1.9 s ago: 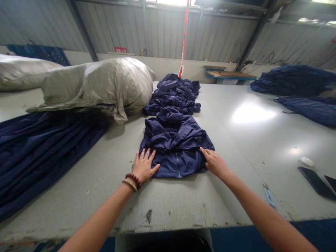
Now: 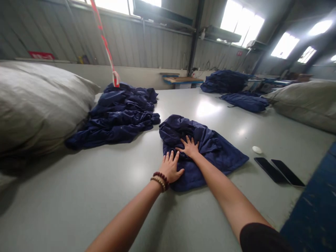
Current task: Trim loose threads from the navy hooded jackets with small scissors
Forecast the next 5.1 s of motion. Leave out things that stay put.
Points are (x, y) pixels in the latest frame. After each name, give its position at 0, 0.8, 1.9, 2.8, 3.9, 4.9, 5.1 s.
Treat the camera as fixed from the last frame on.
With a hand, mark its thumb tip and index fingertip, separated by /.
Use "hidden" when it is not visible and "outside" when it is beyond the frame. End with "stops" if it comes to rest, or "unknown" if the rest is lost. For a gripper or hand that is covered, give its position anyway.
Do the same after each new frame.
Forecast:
navy hooded jacket: (200, 152) (216, 131) (212, 137) stops
navy hooded jacket: hidden (164, 130) hidden hidden (126, 241) (121, 237) (119, 242)
left hand: (183, 170)/(178, 152) (207, 141)/(199, 131) outside outside unknown
right hand: (177, 147)/(181, 139) (197, 128)/(199, 123) (106, 232)/(118, 202) (104, 234)/(114, 206) (128, 211)/(126, 177) (190, 222)/(184, 205) (189, 208)/(185, 201)

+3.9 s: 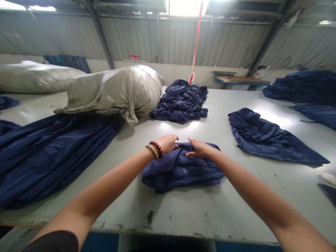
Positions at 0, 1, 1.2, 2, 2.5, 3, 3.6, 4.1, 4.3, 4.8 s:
right hand: (187, 155)/(187, 139) (223, 182)/(220, 172) (225, 172)/(222, 170) (223, 162)/(219, 163) (224, 161)/(221, 162) (234, 176)/(238, 178) (234, 180)/(232, 176) (235, 176)/(231, 176) (241, 174)/(233, 177) (236, 181)/(237, 177)

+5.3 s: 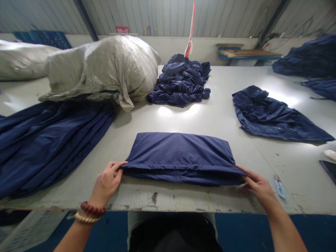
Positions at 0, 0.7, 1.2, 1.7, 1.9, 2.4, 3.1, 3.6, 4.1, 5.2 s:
navy hooded jacket: (181, 159) (181, 184) (182, 172) (182, 161) (182, 154) (182, 149) (182, 157) (183, 155) (176, 160) (174, 168)
left hand: (123, 169)/(128, 163) (112, 189)/(114, 191) (139, 127)/(139, 126) unknown
right hand: (239, 175)/(236, 166) (255, 188)/(244, 184) (228, 132)/(226, 131) (216, 116)/(214, 116) (215, 111)/(213, 114) (204, 132)/(206, 124) (197, 164)/(197, 149) (187, 157)/(195, 142) (188, 161)/(187, 144) (195, 154)/(190, 144)

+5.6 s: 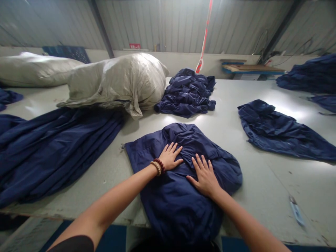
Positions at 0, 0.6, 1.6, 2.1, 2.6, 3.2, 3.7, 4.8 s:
navy hooded jacket: (183, 182) (187, 180) (189, 178) (191, 175) (189, 172) (188, 169) (191, 176) (191, 184)
left hand: (183, 161)/(182, 147) (180, 169)/(179, 158) (177, 176)/(180, 172) (179, 185)/(181, 179) (180, 176)/(181, 173) (186, 142)/(186, 136) (193, 162)/(194, 149) (178, 161)/(179, 161)
right hand: (188, 176)/(192, 158) (203, 161)/(199, 150) (196, 143)/(198, 136) (191, 112)/(192, 115) unknown

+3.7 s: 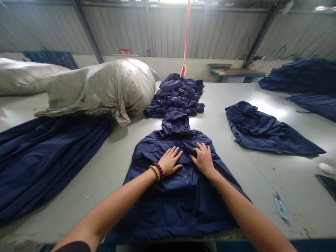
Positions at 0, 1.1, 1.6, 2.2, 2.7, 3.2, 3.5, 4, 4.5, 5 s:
navy hooded jacket: (181, 181) (176, 191) (177, 186) (178, 186) (178, 185) (179, 184) (178, 184) (175, 183) stops
small light-blue thread scissors: (280, 207) (280, 207) (280, 207) (280, 207) (280, 207) (280, 207) (280, 207) (280, 207) (279, 202) (272, 199)
left hand: (183, 166)/(183, 153) (162, 168)/(165, 167) (159, 164)/(162, 163) (155, 164)/(163, 170) (154, 162)/(160, 172) (153, 163)/(165, 159) (154, 165)/(172, 167) (171, 178)/(173, 168) (179, 176)/(178, 172) (176, 174)/(175, 172)
right hand: (190, 155)/(192, 151) (163, 161)/(161, 154) (172, 169)/(172, 165) (185, 157)/(174, 169) (194, 158)/(173, 177) (199, 162)/(180, 156) (193, 161)/(181, 160) (223, 171)/(225, 168) (269, 196)/(278, 203) (271, 198)/(274, 202)

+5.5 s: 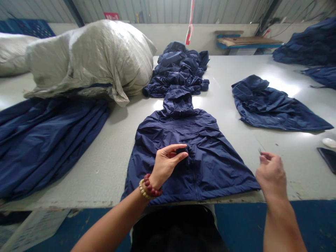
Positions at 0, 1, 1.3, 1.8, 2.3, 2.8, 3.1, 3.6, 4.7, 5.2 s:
navy hooded jacket: (183, 155) (183, 155) (183, 155) (183, 154) (183, 155) (183, 155) (183, 156) (185, 149) stops
small light-blue thread scissors: (263, 155) (195, 156) (195, 156) (195, 156) (202, 162) (204, 159) (206, 161) (203, 165) (272, 173) (298, 162)
left hand: (190, 154)/(187, 147) (185, 150)/(182, 155) (185, 151)/(182, 155) (187, 152)/(184, 157) (187, 152)/(183, 156) (190, 154)/(187, 156) (188, 156)/(185, 157) (189, 159)/(188, 160) (258, 161)/(251, 155) (283, 160)/(280, 155)
right hand: (261, 158)/(262, 155) (195, 161)/(193, 153) (196, 160)/(193, 154) (196, 160)/(193, 154) (188, 163)/(191, 153) (190, 156)/(190, 160) (192, 157)/(192, 162) (187, 163)/(186, 165) (254, 163)/(247, 166) (284, 161)/(284, 160)

